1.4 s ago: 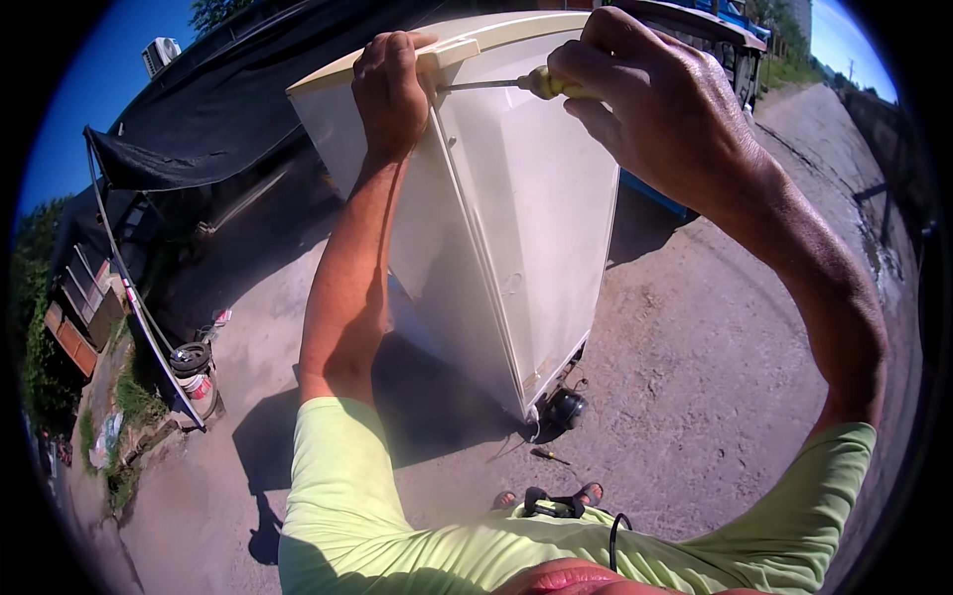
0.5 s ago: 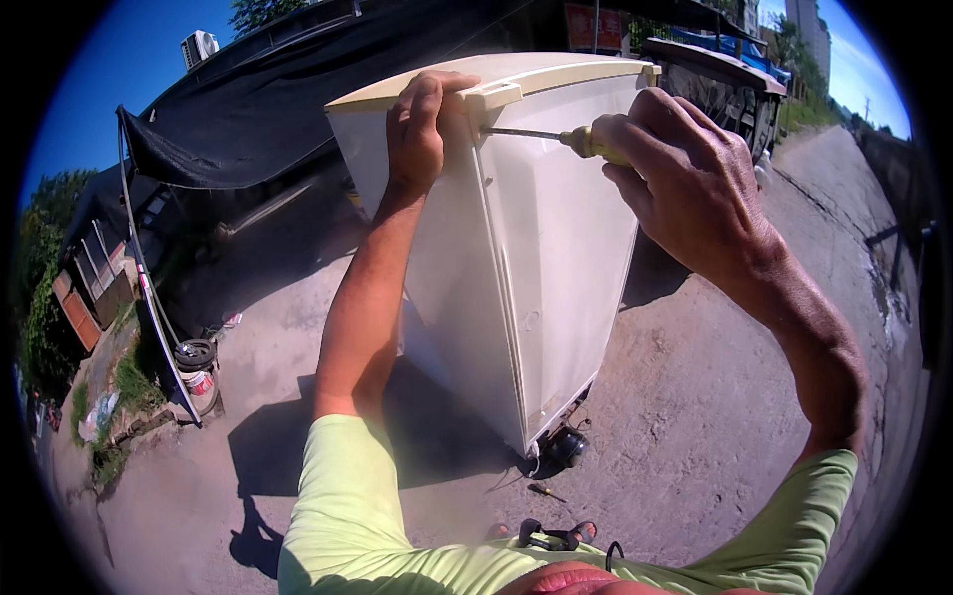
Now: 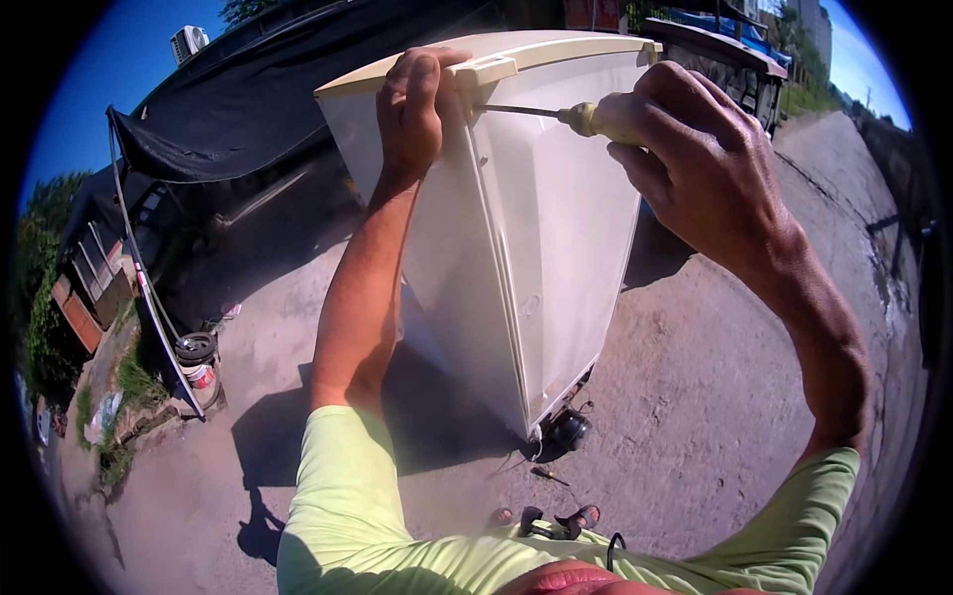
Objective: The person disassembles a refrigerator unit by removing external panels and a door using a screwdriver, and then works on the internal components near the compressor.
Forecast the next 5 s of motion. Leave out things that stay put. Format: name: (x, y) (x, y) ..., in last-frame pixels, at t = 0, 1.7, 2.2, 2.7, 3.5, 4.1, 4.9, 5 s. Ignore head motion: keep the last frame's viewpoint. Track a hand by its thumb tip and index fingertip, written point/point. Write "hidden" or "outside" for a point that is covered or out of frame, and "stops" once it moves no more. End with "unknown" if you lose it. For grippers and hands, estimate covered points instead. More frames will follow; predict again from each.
large yellow-handled screwdriver: (584, 119) hidden hidden hidden (597, 132) (595, 140) (623, 158) (631, 174)

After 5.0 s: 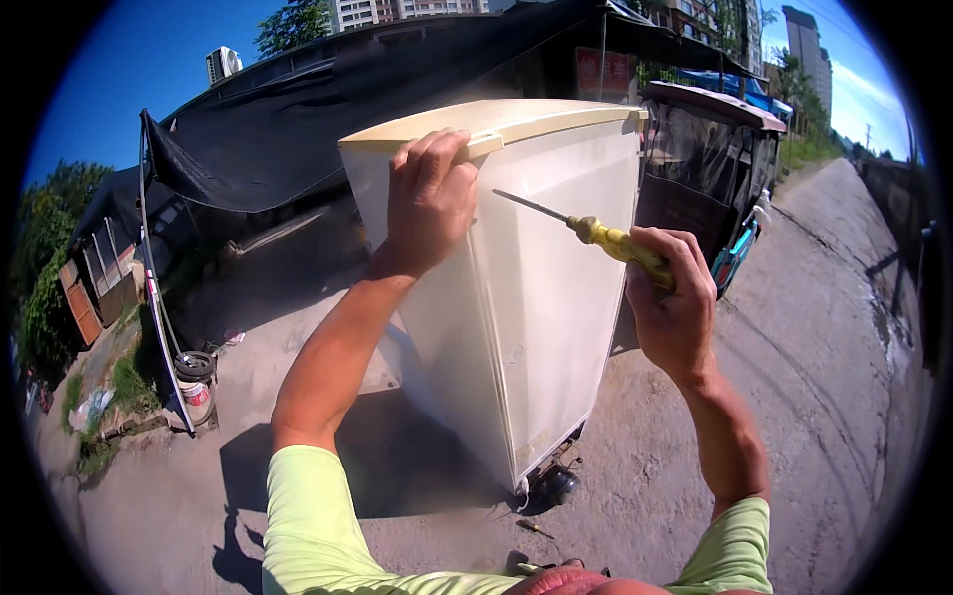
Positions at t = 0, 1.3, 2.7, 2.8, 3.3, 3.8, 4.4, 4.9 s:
large yellow-handled screwdriver: (591, 231) (546, 280) (568, 274) (541, 270) (544, 268) (568, 249) (556, 246) (578, 240)
left hand: (469, 177)/(471, 174) (486, 105)/(489, 93) (477, 111)/(491, 97) (476, 110)/(481, 94) (492, 101)/(499, 88) (501, 92)/(507, 81) (497, 87)/(502, 80) (498, 77)/(502, 73)
right hand: (630, 264)/(634, 236) (568, 323)/(561, 279) (589, 313)/(575, 274) (575, 311)/(558, 265) (573, 306)/(554, 259) (604, 242)/(577, 242) (578, 269)/(567, 233) (577, 260)/(579, 249)

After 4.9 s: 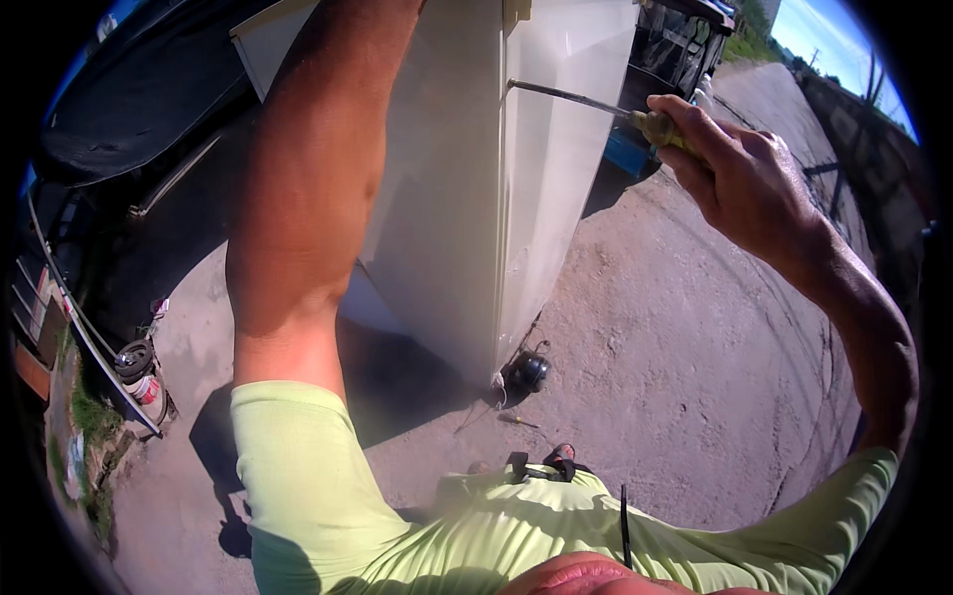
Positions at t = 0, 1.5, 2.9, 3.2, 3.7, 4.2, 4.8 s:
large yellow-handled screwdriver: (655, 126) (640, 153) (646, 133) (643, 125) (647, 139) (651, 132) (668, 133)
small metal screw: (511, 83) (506, 82) (514, 84) (516, 83) (526, 81) (532, 80) (546, 76)
right hand: (659, 154)/(651, 137) (654, 174)/(637, 118) (694, 178)/(704, 130) (704, 171)/(708, 141) (698, 184)/(712, 155) (699, 182)/(714, 157) (707, 179)/(749, 120)

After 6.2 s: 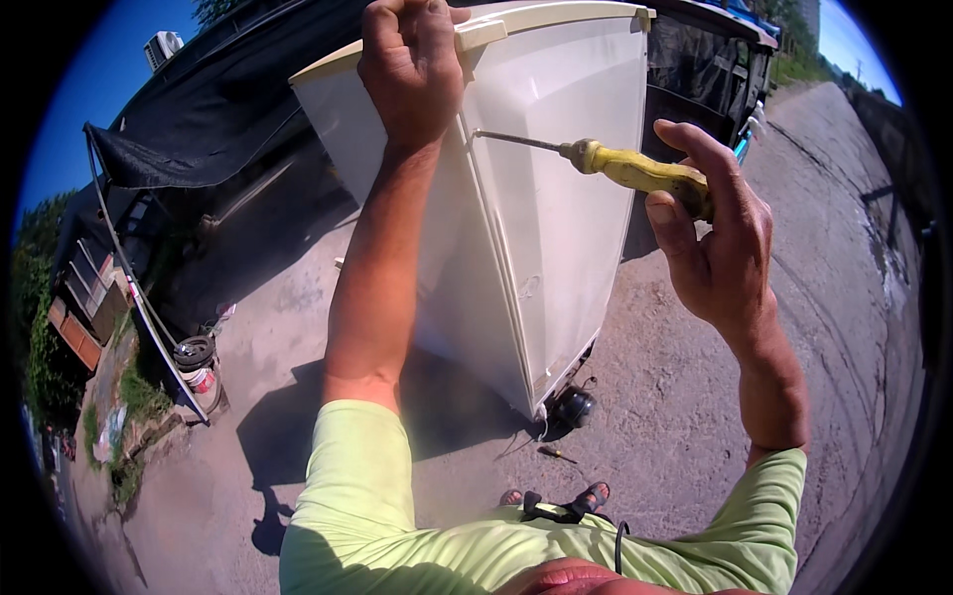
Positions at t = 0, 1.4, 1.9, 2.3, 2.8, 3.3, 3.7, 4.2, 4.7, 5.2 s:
large yellow-handled screwdriver: (590, 156) (623, 444) (628, 478) (615, 472) (573, 530) (535, 538) (534, 536) stops
right hand: (655, 194)/(659, 133) (647, 443)/(643, 443) (645, 479)/(638, 487) (633, 471)/(627, 481) (588, 526)/(585, 535) (547, 530)/(543, 540) stops

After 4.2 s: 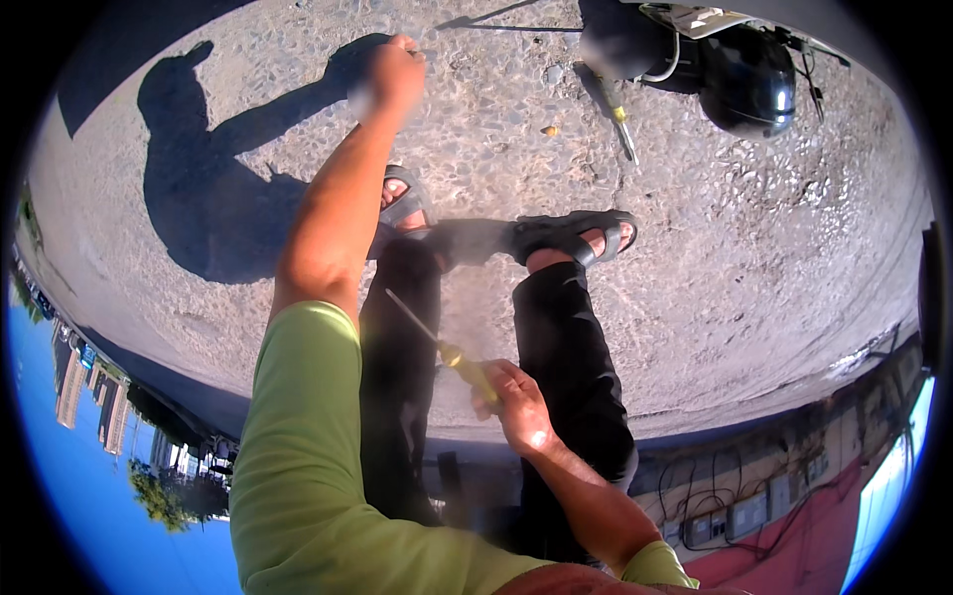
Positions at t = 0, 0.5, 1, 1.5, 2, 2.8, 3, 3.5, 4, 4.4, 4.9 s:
large yellow-handled screwdriver: (451, 356) (450, 358) (454, 359) (470, 341) (643, 489) hidden hidden hidden hidden hidden hidden
left hand: (419, 53)/(410, 46) (454, 70)/(453, 60) (489, 61)/(483, 57) (402, 152)/(401, 131) (228, 378)/(226, 355) unknown
right hand: (493, 369)/(471, 374) (492, 370)/(470, 374) (495, 369)/(471, 374) (499, 360)/(476, 364) (631, 507)/(614, 502) unknown

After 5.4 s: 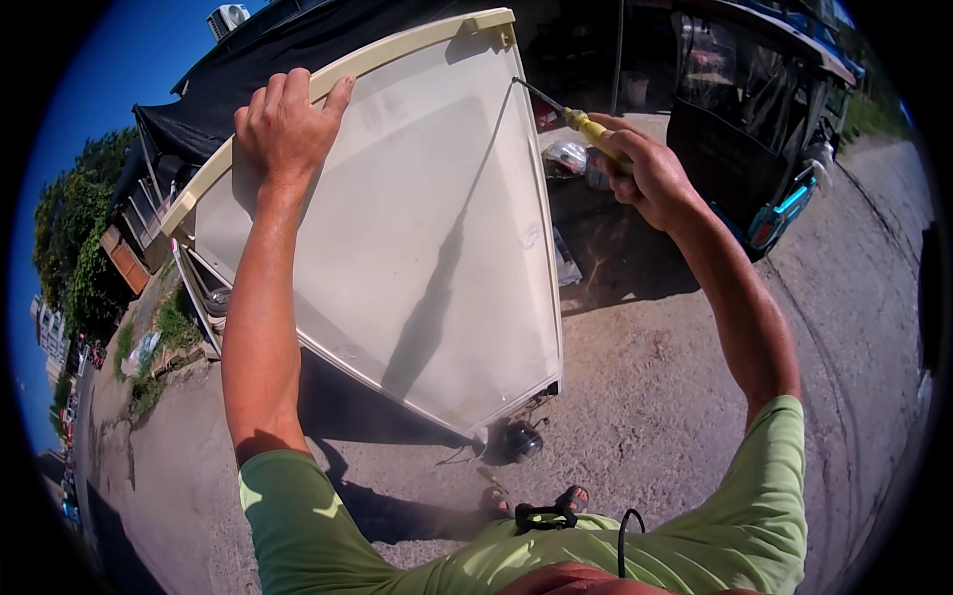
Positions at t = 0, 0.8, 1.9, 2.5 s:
large yellow-handled screwdriver: (578, 119) (571, 100) (568, 97) (577, 90)
right hand: (608, 137)/(590, 122) (591, 103)/(576, 97) (599, 116)/(581, 88) (599, 93)/(609, 94)

